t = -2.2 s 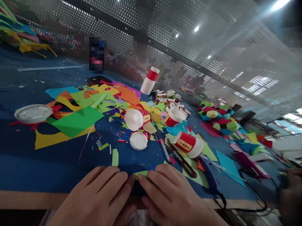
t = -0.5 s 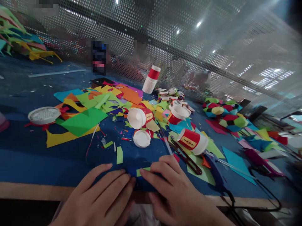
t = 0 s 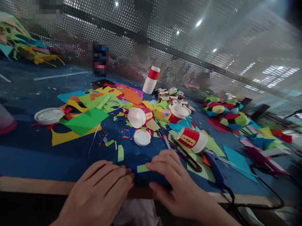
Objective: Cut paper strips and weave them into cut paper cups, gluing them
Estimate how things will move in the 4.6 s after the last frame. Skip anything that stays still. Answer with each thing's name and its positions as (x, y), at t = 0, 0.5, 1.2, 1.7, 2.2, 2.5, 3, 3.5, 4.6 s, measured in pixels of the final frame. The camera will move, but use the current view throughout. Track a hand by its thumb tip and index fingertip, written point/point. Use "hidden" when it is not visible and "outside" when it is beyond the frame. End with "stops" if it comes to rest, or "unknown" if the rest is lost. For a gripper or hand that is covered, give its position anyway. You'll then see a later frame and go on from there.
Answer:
light green paper strip: (143, 168) (145, 168) (170, 177) (164, 191) (152, 194) (146, 185) (143, 181) (145, 178) (145, 186)
blue paper strip with green tip: hidden hidden (139, 162) (139, 162) (139, 162) (153, 169) stops
blue hot glue gun: (215, 169) (215, 169) (215, 169) (215, 169) (215, 169) (215, 169) (215, 169) (215, 169) (218, 164)
left hand: (128, 182)/(136, 180) (129, 167)/(131, 165) (126, 162)/(134, 164) (129, 194)/(136, 176) (146, 213)/(149, 185) (140, 212)/(146, 193) (140, 215)/(143, 193) (143, 212)/(146, 191) (144, 200)/(149, 186)
right hand: (154, 180)/(146, 170) (198, 177)/(202, 188) (173, 185)/(169, 179) (173, 200)/(163, 197) (165, 189)/(156, 193) (155, 173)/(147, 174) (154, 186)/(145, 181) (155, 191)/(147, 180) (212, 166)/(214, 168)

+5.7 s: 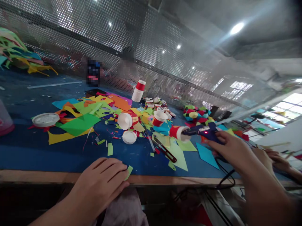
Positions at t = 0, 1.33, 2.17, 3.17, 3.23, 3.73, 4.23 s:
light green paper strip: (128, 172) (155, 191) (138, 198) (129, 189) (128, 189) (130, 197) (150, 194)
blue paper strip with green tip: hidden (154, 164) (154, 162) (134, 162) (133, 163) (161, 165) (161, 165)
blue hot glue gun: (206, 132) (213, 168) (194, 170) (217, 182) (219, 181) (213, 179) (215, 184)
left hand: (129, 178)/(132, 173) (152, 185)/(153, 178) (132, 184)/(135, 188) (123, 180)/(127, 179) (120, 180)/(125, 179) (127, 187)/(129, 188) (149, 185)/(149, 183)
right hand: (203, 141)/(210, 137) (204, 175)/(198, 161) (187, 177)/(193, 197) (205, 185)/(194, 177) (205, 185)/(195, 175) (202, 183)/(201, 192) (207, 188)/(207, 207)

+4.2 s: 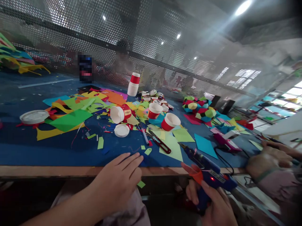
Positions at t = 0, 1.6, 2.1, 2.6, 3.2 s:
light green paper strip: (141, 184) hidden hidden (82, 180) (99, 182)
blue paper strip with green tip: (146, 154) (146, 154) (146, 154) (146, 154) (104, 156)
blue hot glue gun: (209, 172) (192, 146) (186, 134) (210, 143) (199, 150)
right hand: (199, 177)/(199, 195) (181, 149)/(180, 147) (181, 137)/(179, 134) (200, 144)/(199, 141) (189, 152)/(186, 149)

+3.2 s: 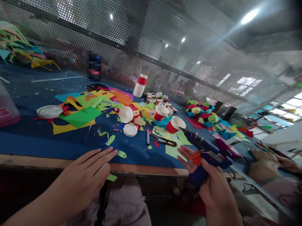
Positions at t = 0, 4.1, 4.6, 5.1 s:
blue hot glue gun: (208, 154) (210, 152) (202, 151) (200, 150)
right hand: (199, 155)/(194, 152) (191, 158)/(189, 156) (184, 158)/(182, 161) (183, 159)/(182, 163)

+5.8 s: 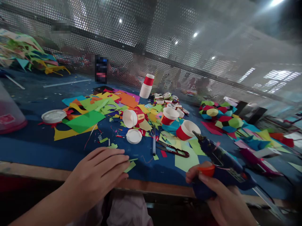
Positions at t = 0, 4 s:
light green paper strip: (130, 166) (129, 176)
left hand: (125, 170)/(131, 165) (121, 172)/(138, 170)

